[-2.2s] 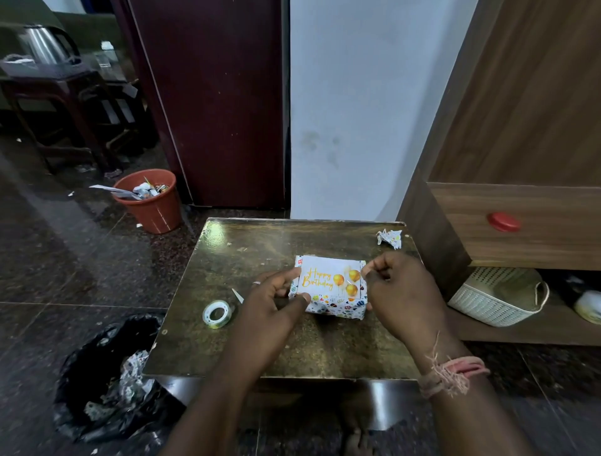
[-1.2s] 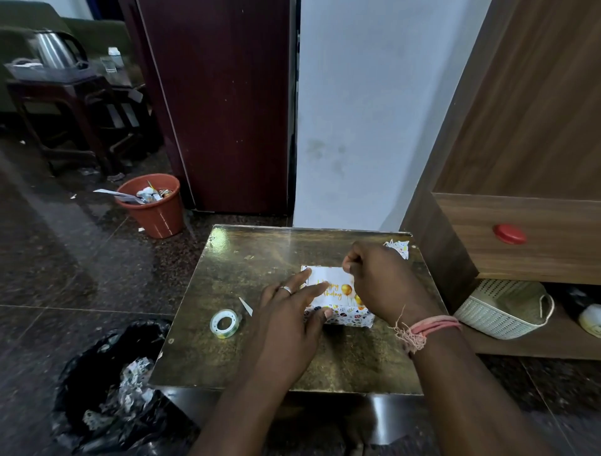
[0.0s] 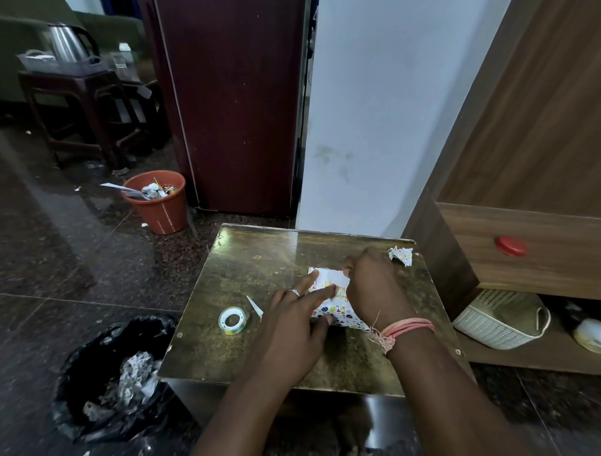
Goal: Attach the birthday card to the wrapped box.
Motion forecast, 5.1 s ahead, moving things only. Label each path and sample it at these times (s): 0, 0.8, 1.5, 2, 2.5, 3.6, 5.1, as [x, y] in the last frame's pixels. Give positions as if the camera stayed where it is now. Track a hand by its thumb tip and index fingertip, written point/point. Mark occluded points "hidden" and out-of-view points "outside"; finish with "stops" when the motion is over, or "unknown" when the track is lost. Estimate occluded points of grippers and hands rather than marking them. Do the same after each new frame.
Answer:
Happy Birthday card with gold balloons: [332, 284] [346, 289] stops
small roll of clear tape: [232, 321] [234, 317] [246, 299] hidden hidden [209, 299] [209, 301]
orange-handled scissors: [255, 307] [255, 307] [255, 307] [255, 307] [255, 307] [260, 310] [234, 318]
piece of clear tape: hidden hidden hidden hidden [271, 298] [237, 274] [242, 282]
left hand: [325, 315]/[335, 283] [235, 337]/[243, 298] [250, 318]/[256, 279] [263, 313]/[259, 316] [271, 315]/[271, 312] [227, 282]/[249, 274] [226, 277]/[253, 285]
right hand: [357, 277]/[345, 274] [275, 301]/[260, 299] [266, 292]/[259, 298] [281, 291]/[275, 296] [282, 286]/[279, 290] [261, 319]/[277, 348] [231, 341]/[236, 354]

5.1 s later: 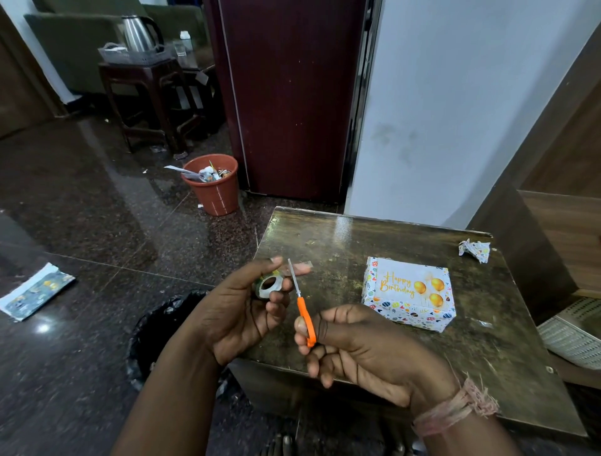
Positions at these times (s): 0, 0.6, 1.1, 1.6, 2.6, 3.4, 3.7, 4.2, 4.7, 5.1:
small roll of clear tape: [269, 285] [277, 274] [295, 277] [301, 293] hidden [286, 298] [286, 299] stops
orange-handled scissors: [302, 307] [318, 316] [336, 322] stops
piece of clear tape: [300, 267] [287, 246] [306, 244] [319, 269] [318, 257] [329, 260] [333, 261] [357, 266] [380, 274] hidden
left hand: [285, 261]/[311, 271] [276, 255]/[294, 247] [294, 276]/[308, 248] [313, 300]/[325, 274] [311, 282]/[319, 262] [295, 299]/[293, 259] [312, 284]/[327, 267] [335, 285]/[343, 266] [369, 298]/[376, 258] [365, 307]/[381, 256]
right hand: [292, 328]/[295, 342] [327, 318]/[327, 323] [313, 274]/[305, 272] [322, 277]/[319, 284] [326, 278]/[315, 294] [311, 284]/[316, 283] [346, 267]/[348, 254] [372, 264]/[366, 267] [394, 278]/[391, 278] [391, 279]/[386, 280]

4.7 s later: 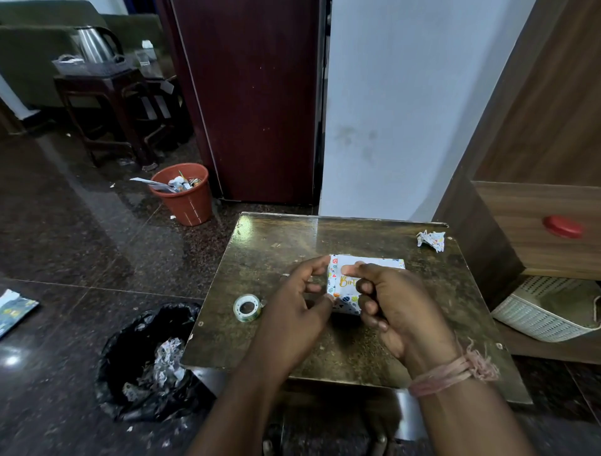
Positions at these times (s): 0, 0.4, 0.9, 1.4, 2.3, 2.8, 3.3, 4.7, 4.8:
small roll of clear tape: [247, 307] [247, 307] [247, 307] [247, 307] [246, 302] [276, 289] [283, 276] [272, 293] [272, 293]
left hand: [328, 295]/[332, 255] [326, 304]/[337, 253] [313, 312]/[340, 266] [302, 314]/[334, 275] [247, 303]/[255, 260] [286, 294]/[266, 232] [295, 289]/[283, 235] [287, 279]/[304, 286] [286, 280]/[297, 285]
right hand: [351, 273]/[348, 273] [349, 274]/[344, 276] [366, 261]/[359, 255] [348, 285]/[340, 272] [331, 272]/[320, 272] [294, 289]/[286, 280] [300, 273]/[296, 268] [326, 277]/[303, 271] [324, 277]/[299, 269]

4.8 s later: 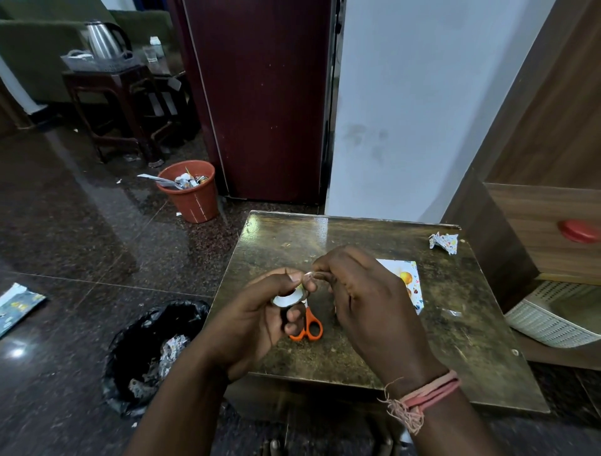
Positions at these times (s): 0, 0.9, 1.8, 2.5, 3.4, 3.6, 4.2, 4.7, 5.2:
small roll of clear tape: [289, 294] [280, 291] [263, 283] [258, 282] [249, 281] [252, 282] [247, 276] [270, 267] [276, 270]
orange-handled scissors: [309, 322] [309, 322] [302, 313] [295, 304] [271, 310] [272, 306] [283, 294] [300, 317] [304, 326]
piece of clear tape: hidden [313, 276] [283, 251] [279, 250] [276, 256] [280, 257] [264, 249] [277, 244] [283, 244]
left hand: [300, 281]/[311, 286] [310, 290]/[302, 285] [259, 253]/[291, 251] [253, 251]/[287, 247] [237, 244]/[286, 254] [241, 245]/[291, 257] [231, 244]/[271, 245] [270, 268]/[282, 244] [291, 283]/[292, 242]
right hand: [338, 279]/[314, 271] [325, 265]/[320, 272] [300, 313]/[314, 323] [290, 312]/[308, 336] [260, 331]/[265, 341] [262, 327]/[265, 339] [280, 315]/[280, 330] [311, 322]/[307, 318] [289, 272]/[286, 268]

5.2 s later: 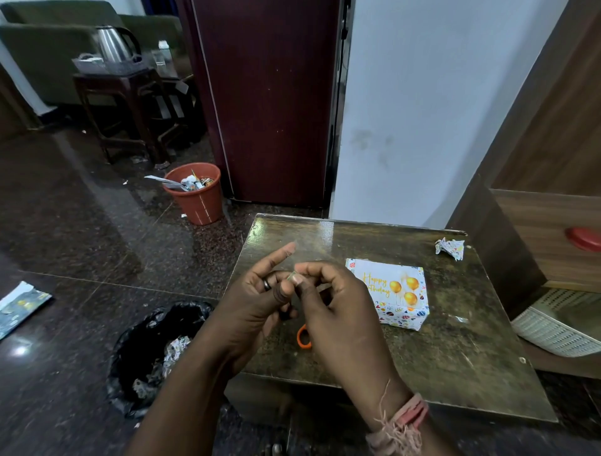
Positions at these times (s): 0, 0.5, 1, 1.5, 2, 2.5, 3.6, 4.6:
small roll of clear tape: [285, 273] [291, 276] [284, 281] hidden hidden hidden [271, 312] [271, 312]
piece of clear tape: [291, 247] [293, 249] [290, 252] [282, 268] [317, 272] [341, 264] [419, 287] [419, 283]
left hand: [300, 286]/[299, 246] [299, 281]/[297, 249] [306, 286]/[294, 255] [303, 295]/[291, 264] [304, 295]/[319, 283] [319, 283]/[323, 255] [421, 313]/[416, 272] [412, 326]/[419, 273]
right hand: [297, 276]/[294, 271] [303, 274]/[297, 283] [307, 271]/[307, 280] [315, 270]/[313, 288] [323, 272]/[321, 268] [352, 262]/[350, 268] [424, 283]/[422, 285] [425, 281]/[425, 281]

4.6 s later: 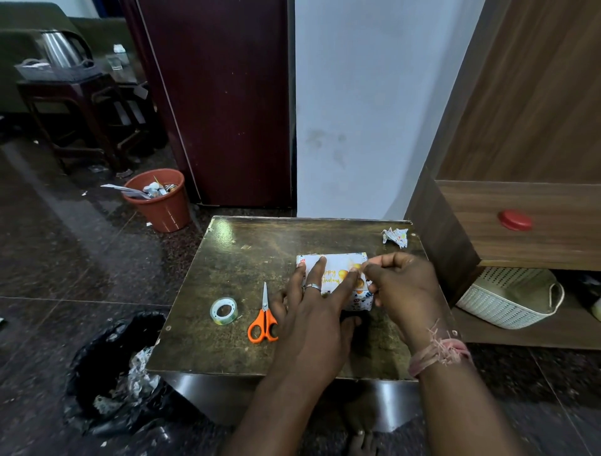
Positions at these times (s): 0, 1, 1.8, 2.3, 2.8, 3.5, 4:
gift box wrapped in colorful patterned paper: [335, 281] [334, 285] [324, 266] [330, 291] stops
Happy Birthday card with gold balloons: [334, 268] [336, 272] [325, 255] [331, 278] stops
orange-handled scissors: [264, 319] [264, 319] [264, 319] [262, 315] [260, 311] [293, 366] [548, 409]
left hand: [354, 311]/[356, 261] [315, 287]/[310, 251] [285, 263]/[288, 241] [302, 280]/[301, 263] [236, 290]/[248, 277] [267, 347]/[281, 321] outside/[470, 429]
right hand: [365, 268]/[365, 268] [376, 259]/[368, 278] [373, 252]/[361, 252] [371, 276]/[361, 277] [264, 350]/[253, 323] [291, 393]/[299, 353] [500, 397]/[515, 439]

